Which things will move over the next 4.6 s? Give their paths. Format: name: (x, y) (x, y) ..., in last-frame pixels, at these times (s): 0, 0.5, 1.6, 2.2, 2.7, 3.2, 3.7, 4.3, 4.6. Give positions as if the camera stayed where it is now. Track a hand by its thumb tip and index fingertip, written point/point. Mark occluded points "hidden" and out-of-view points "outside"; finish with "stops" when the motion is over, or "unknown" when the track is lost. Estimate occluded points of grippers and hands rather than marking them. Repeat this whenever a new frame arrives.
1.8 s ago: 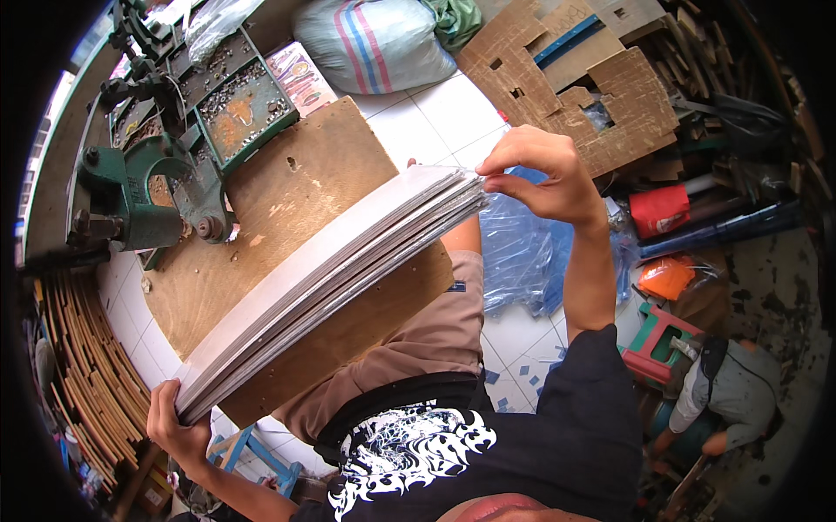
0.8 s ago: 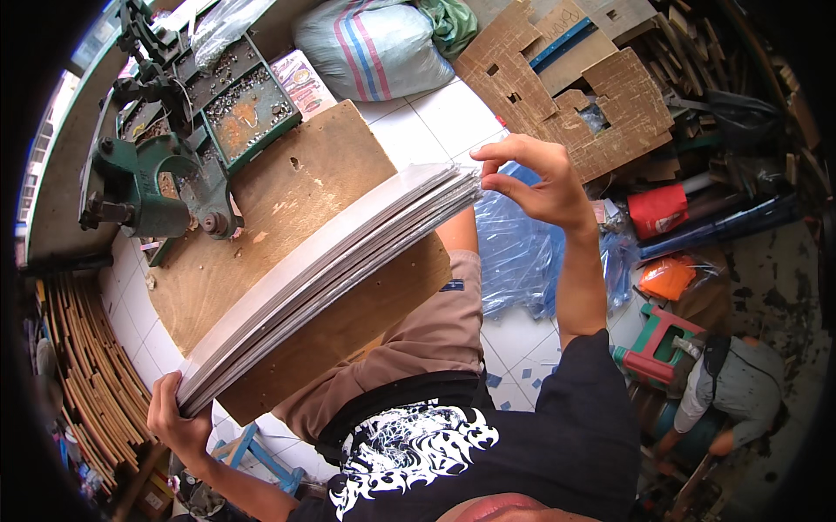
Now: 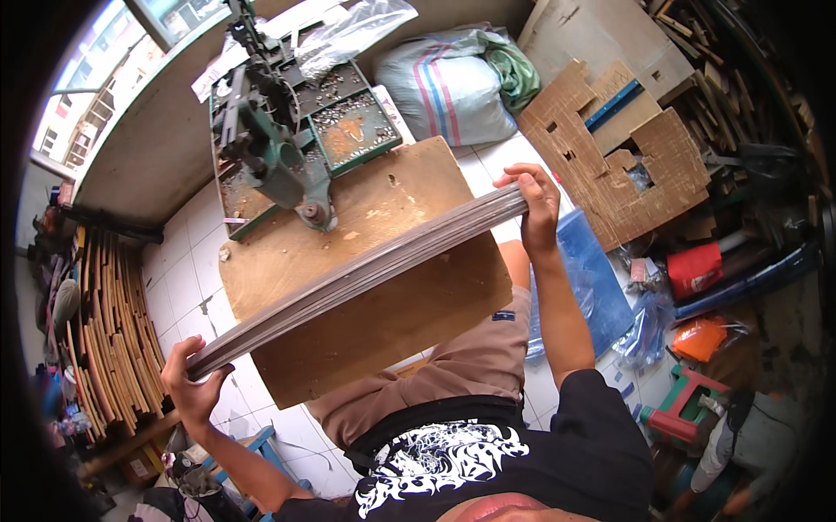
stack of long printed sauce display cards: (363, 271) (344, 281) (344, 263) (346, 269) (344, 266) (343, 271) (342, 277) stops
left hand: (229, 367)/(200, 343) (173, 363)/(179, 334) (181, 342)/(192, 339) (181, 347)/(186, 337) (180, 339)/(179, 325) (183, 345)/(186, 335) (182, 350)/(191, 345) stops
right hand: (524, 177)/(507, 171) (529, 175)/(522, 140) (531, 162)/(503, 161) (533, 167)/(512, 159) (528, 166)/(510, 163) (522, 176)/(515, 170) (528, 179)/(519, 175) stops

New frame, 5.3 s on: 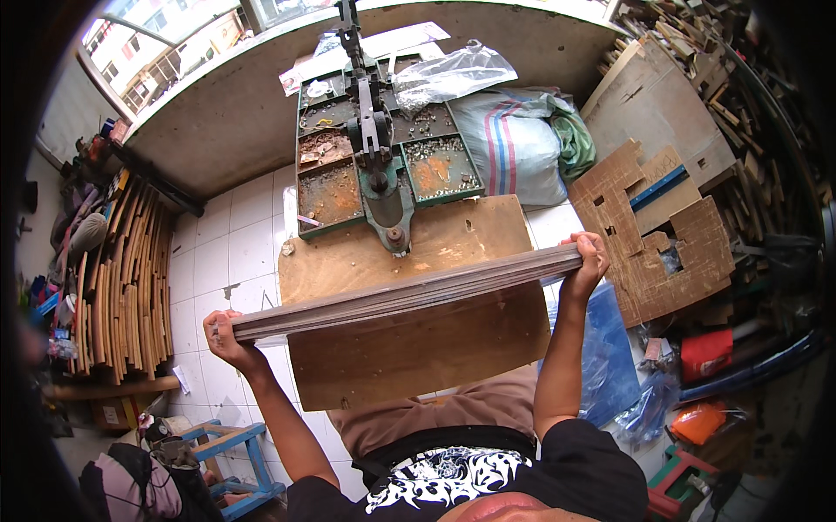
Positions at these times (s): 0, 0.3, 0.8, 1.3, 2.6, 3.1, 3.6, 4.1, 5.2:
stack of long printed sauce display cards: (411, 294) (410, 292) (409, 290) (410, 294) (408, 292) (399, 298) (390, 300) (400, 292) (426, 334)
left hand: (218, 316)/(224, 314) (218, 317)/(225, 308) (223, 318)/(223, 313) (223, 321)/(216, 312) (228, 320)/(223, 315) (228, 321)/(233, 317) (213, 283)/(234, 296) (231, 236)/(250, 261) (321, 279)/(298, 262)
right hand: (584, 239)/(576, 237) (583, 236)/(575, 234) (584, 237)/(575, 235) (585, 240)/(577, 237) (586, 237)/(578, 235) (588, 239)/(582, 237) (579, 210)/(573, 218) (577, 191)/(570, 203) (542, 208)/(547, 205)

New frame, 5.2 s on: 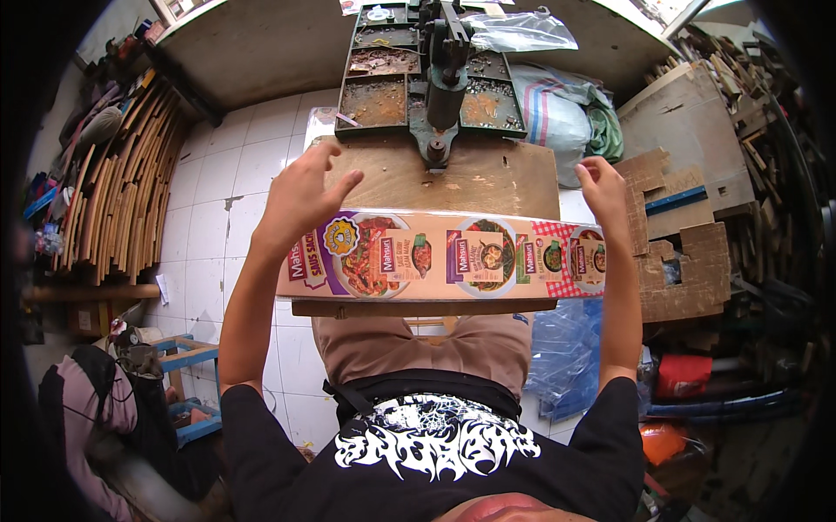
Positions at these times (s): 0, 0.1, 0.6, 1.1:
left hand: (354, 171)/(332, 153) (380, 159)/(364, 145) (374, 112)/(371, 118) (376, 119)/(374, 124)
right hand: (577, 167)/(581, 168) (548, 146)/(550, 143) (475, 131)/(478, 126) (469, 131)/(469, 128)

